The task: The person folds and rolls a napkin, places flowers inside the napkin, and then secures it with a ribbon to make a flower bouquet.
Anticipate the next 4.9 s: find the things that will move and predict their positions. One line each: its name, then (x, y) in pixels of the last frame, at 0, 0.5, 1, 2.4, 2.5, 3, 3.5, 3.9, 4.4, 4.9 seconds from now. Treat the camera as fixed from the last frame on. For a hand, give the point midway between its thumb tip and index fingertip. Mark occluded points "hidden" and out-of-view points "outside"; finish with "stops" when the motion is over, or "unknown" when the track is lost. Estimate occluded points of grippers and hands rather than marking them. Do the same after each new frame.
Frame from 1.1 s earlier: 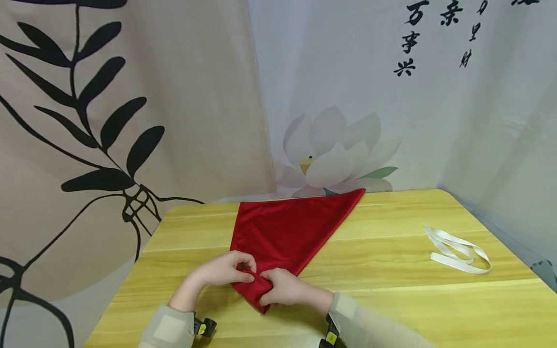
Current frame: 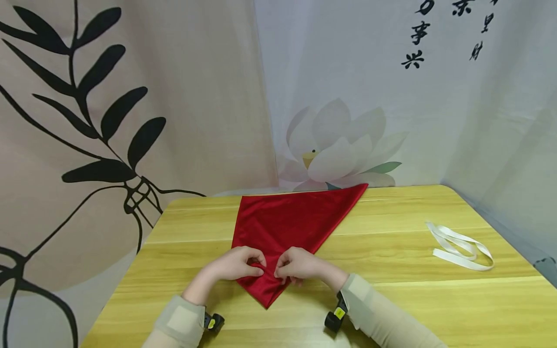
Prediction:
left hand: (258, 271) (255, 268) (253, 267) (240, 270) (240, 270) (236, 271) (234, 273) stops
right hand: (271, 277) (272, 280) (273, 278) (267, 294) (267, 294) (267, 291) stops

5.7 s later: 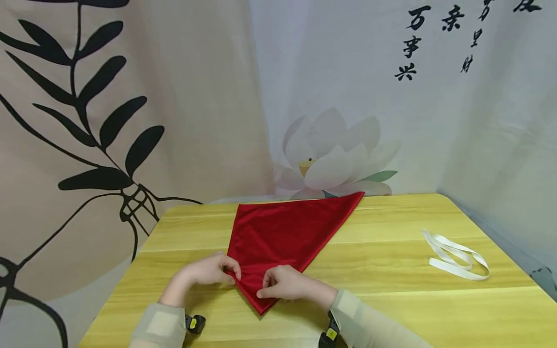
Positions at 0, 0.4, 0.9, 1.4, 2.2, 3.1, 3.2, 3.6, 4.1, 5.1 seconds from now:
left hand: (232, 281) (235, 275) (240, 268) (244, 263) (250, 253) (251, 244) (249, 244) (249, 252) (253, 268) (252, 272)
right hand: (257, 293) (255, 294) (257, 298) (270, 290) (276, 273) (289, 269) (290, 268) (288, 271) (277, 281) (278, 286)

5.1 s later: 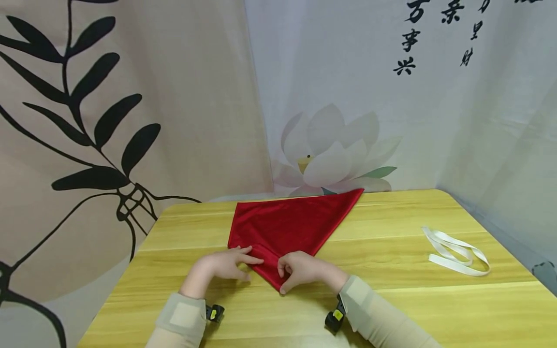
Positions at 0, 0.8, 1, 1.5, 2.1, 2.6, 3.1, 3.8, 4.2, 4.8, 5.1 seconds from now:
left hand: (250, 271) (259, 262) (261, 263) (258, 267) (258, 268) unknown

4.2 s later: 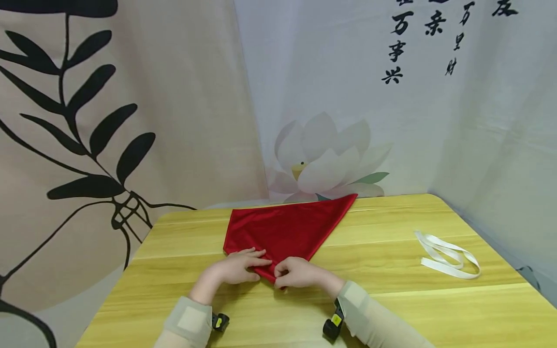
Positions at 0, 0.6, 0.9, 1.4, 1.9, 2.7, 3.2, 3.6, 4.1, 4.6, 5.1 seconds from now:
left hand: (259, 270) (259, 269) (260, 268) (258, 272) (257, 262) (264, 252) (268, 253) (264, 249) (264, 249) (263, 254) (261, 254)
right hand: (275, 284) (275, 283) (272, 281) (274, 280) (282, 271) (289, 267) (293, 268) (295, 270) (290, 270) (288, 274) (290, 275)

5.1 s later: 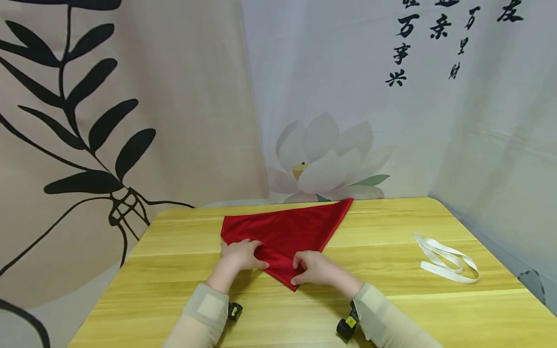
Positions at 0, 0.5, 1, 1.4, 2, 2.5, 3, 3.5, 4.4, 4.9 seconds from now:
left hand: (260, 254) (256, 252) (249, 248) (250, 251) (249, 256) (249, 256) (251, 254) (251, 252) (249, 248) (255, 239)
right hand: (289, 275) (288, 279) (286, 283) (286, 285) (289, 281) (289, 278) (289, 276) (293, 274) (297, 266) (300, 256)

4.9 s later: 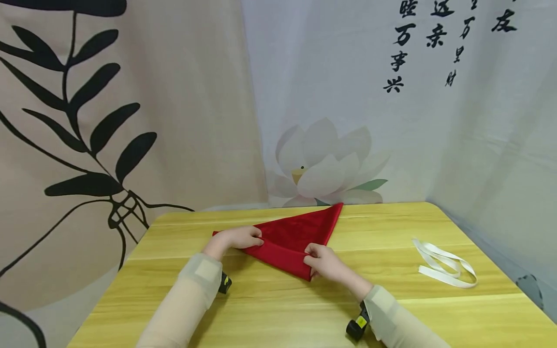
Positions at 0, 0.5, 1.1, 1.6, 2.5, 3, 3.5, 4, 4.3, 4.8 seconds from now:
left hand: (254, 243) (259, 243) (262, 238) (269, 254) (254, 253) (253, 253) (249, 253) unknown
right hand: (299, 259) (299, 256) (303, 258) (297, 265) (297, 270) (297, 268) (297, 276) (297, 279) (297, 277) (299, 272)

